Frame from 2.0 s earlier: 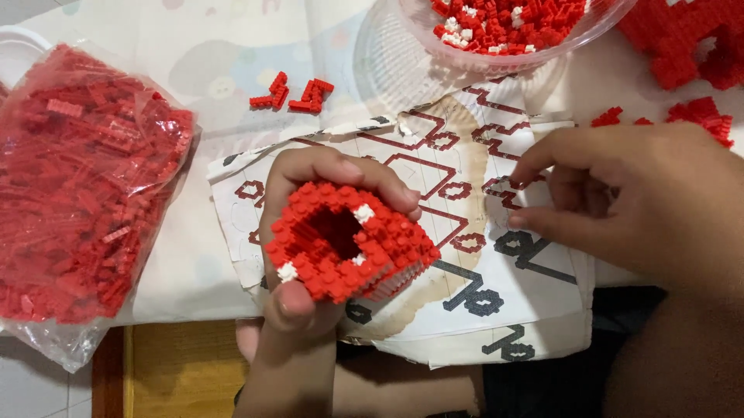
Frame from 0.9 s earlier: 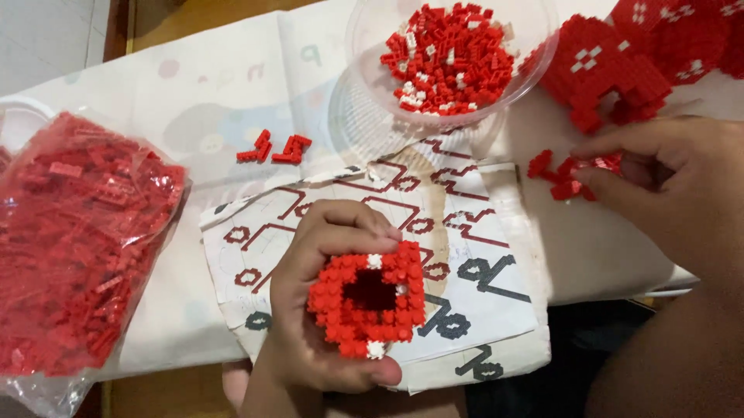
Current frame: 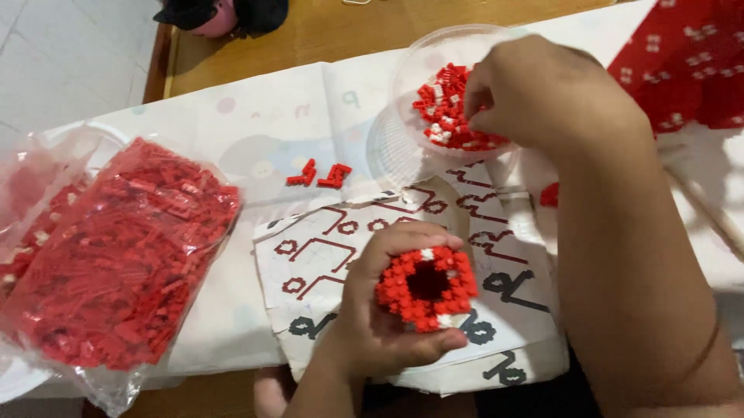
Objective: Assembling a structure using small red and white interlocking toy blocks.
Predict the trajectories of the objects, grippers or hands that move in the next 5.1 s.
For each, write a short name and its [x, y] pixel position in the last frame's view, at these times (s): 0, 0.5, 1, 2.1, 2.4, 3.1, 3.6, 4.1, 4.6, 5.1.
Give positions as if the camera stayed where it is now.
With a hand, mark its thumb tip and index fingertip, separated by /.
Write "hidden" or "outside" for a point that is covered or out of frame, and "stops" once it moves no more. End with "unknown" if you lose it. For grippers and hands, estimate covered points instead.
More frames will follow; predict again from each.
hollow red and white block structure: [427, 286] [432, 299] [431, 314] [434, 317] [433, 315] [430, 311] [428, 310] [430, 310] [445, 303] [457, 309]
left hand: [460, 340]/[436, 244] [467, 355]/[443, 253] [465, 373]/[444, 268] [467, 377]/[448, 270] [467, 376]/[446, 270] [463, 370]/[443, 265] [462, 369]/[443, 264] [459, 371]/[442, 264] [461, 363]/[444, 240] [485, 362]/[452, 281]
right hand: [507, 118]/[489, 130] [471, 131]/[475, 137] [478, 124]/[478, 138] [472, 101]/[458, 82] [458, 100]/[435, 93] [455, 98]/[444, 102] [449, 119]/[440, 121] [448, 118]/[448, 124] [501, 156]/[513, 130] [457, 287]/[462, 261]

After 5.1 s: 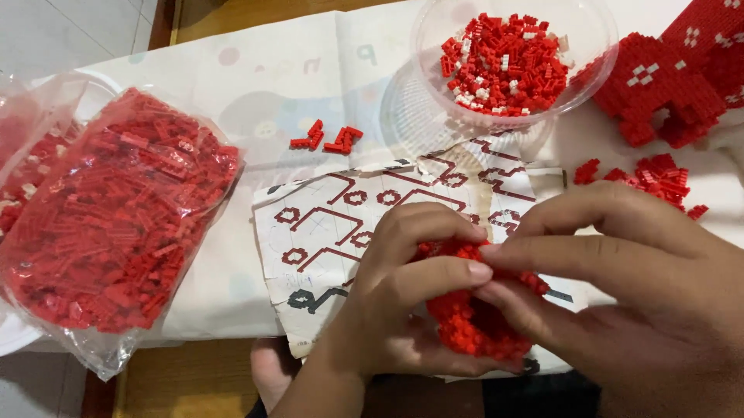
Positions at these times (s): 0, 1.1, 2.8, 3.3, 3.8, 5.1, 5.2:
hollow red and white block structure: [479, 302] [477, 300] [484, 296] [484, 298] [481, 304] [456, 324] [413, 289]
small red block: hidden hidden hidden hidden hidden [620, 294] [656, 209]
left hand: [508, 364]/[476, 270] [509, 373]/[459, 254] [521, 353]/[501, 285] [517, 362]/[499, 284] [498, 376]/[462, 272] [450, 373]/[412, 318] [433, 332]/[381, 283]
right hand: [478, 275]/[487, 246] [491, 286]/[500, 252] unknown

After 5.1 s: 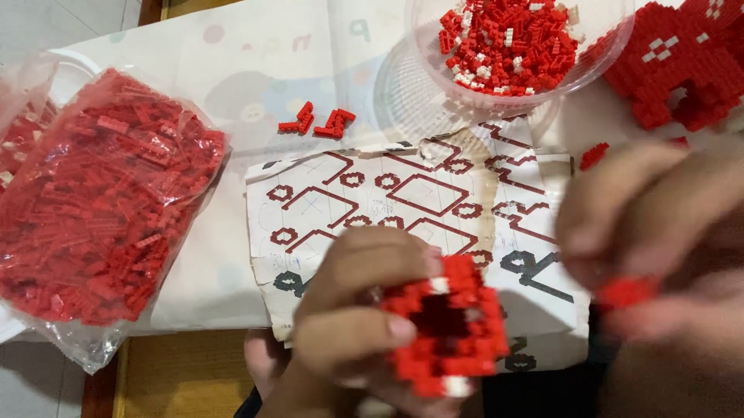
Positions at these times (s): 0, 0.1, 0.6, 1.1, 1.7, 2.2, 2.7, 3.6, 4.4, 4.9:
hollow red and white block structure: [445, 325] [400, 285] [385, 242] [383, 242] [388, 246] [397, 255] [376, 241] [380, 244] [388, 250] [392, 255]
small red block: [628, 291] [672, 197] [588, 134] [585, 139] [584, 113] [628, 99] [621, 95] [620, 87] [613, 87] [608, 91]
left hand: [438, 380]/[398, 319] [421, 333]/[365, 279] [401, 290]/[361, 232] [430, 301]/[361, 228] [435, 285]/[367, 228] [445, 298]/[358, 220] [417, 282]/[339, 213] [425, 287]/[346, 214] [438, 303]/[352, 218] [453, 322]/[357, 222]
right hand: [614, 303]/[632, 254] [660, 215]/[676, 187] [572, 144]/[630, 139] [582, 155]/[617, 124] [597, 109]/[617, 102] [658, 95]/[661, 87] [648, 93]/[655, 88] [629, 102]/[626, 64] [624, 99]/[634, 72] [618, 102]/[625, 77]

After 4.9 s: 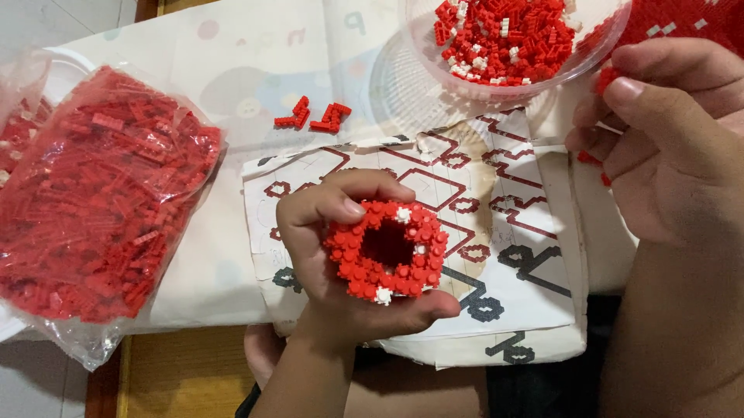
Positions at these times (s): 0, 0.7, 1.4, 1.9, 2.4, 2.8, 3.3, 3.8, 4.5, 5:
hollow red and white block structure: [387, 248] [386, 250] [389, 268] [402, 273] [417, 273] [370, 280] [395, 276] stops
small red block: [607, 80] [604, 83] [539, 228] [513, 251] [487, 274] [484, 295] [476, 305] stops
left hand: [449, 315]/[352, 216] [450, 306]/[351, 214] [398, 325]/[377, 271] [471, 316]/[409, 272] [440, 269]/[442, 253] [419, 313]/[362, 315] [425, 303]/[423, 327] [434, 307]/[435, 328] [443, 302]/[433, 323] [441, 306]/[431, 329]
right hand: [616, 91]/[624, 65] [616, 93]/[618, 69] [551, 254]/[547, 201] unknown

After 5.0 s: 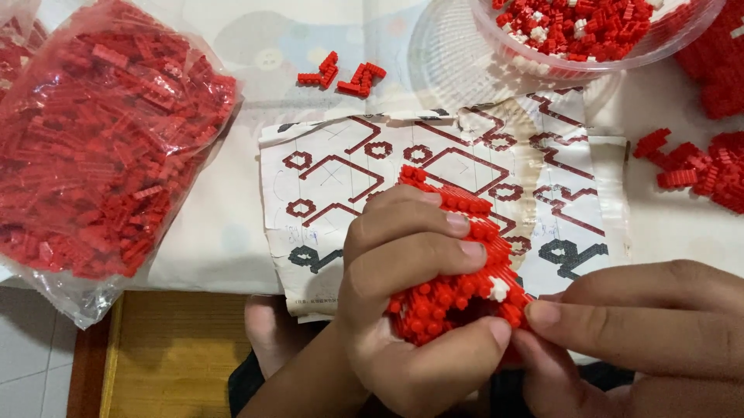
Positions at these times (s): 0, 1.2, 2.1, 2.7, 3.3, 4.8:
right hand: [519, 326]/[532, 325] [521, 323]/[564, 377] [518, 318]/[530, 329] [516, 319]/[529, 324] [524, 321]/[570, 378] [517, 335]/[529, 312]

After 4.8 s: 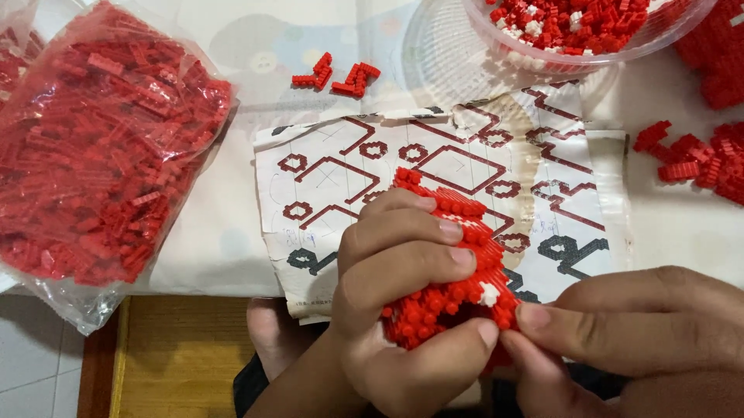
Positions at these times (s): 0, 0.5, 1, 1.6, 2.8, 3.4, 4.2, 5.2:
hollow red and white block structure: [450, 273] [449, 271] [458, 274] [459, 277] [453, 218] [435, 202] [427, 202] [443, 229]
small red block: [506, 313] [509, 311] [513, 310] [505, 281] hidden [450, 235] hidden hidden
left hand: [486, 310]/[486, 336] [488, 307]/[492, 335] [493, 321]/[501, 332] [533, 322]/[443, 280] [500, 303]/[418, 171] [425, 256]/[419, 128] [413, 248]/[414, 127] [455, 312]/[417, 161]

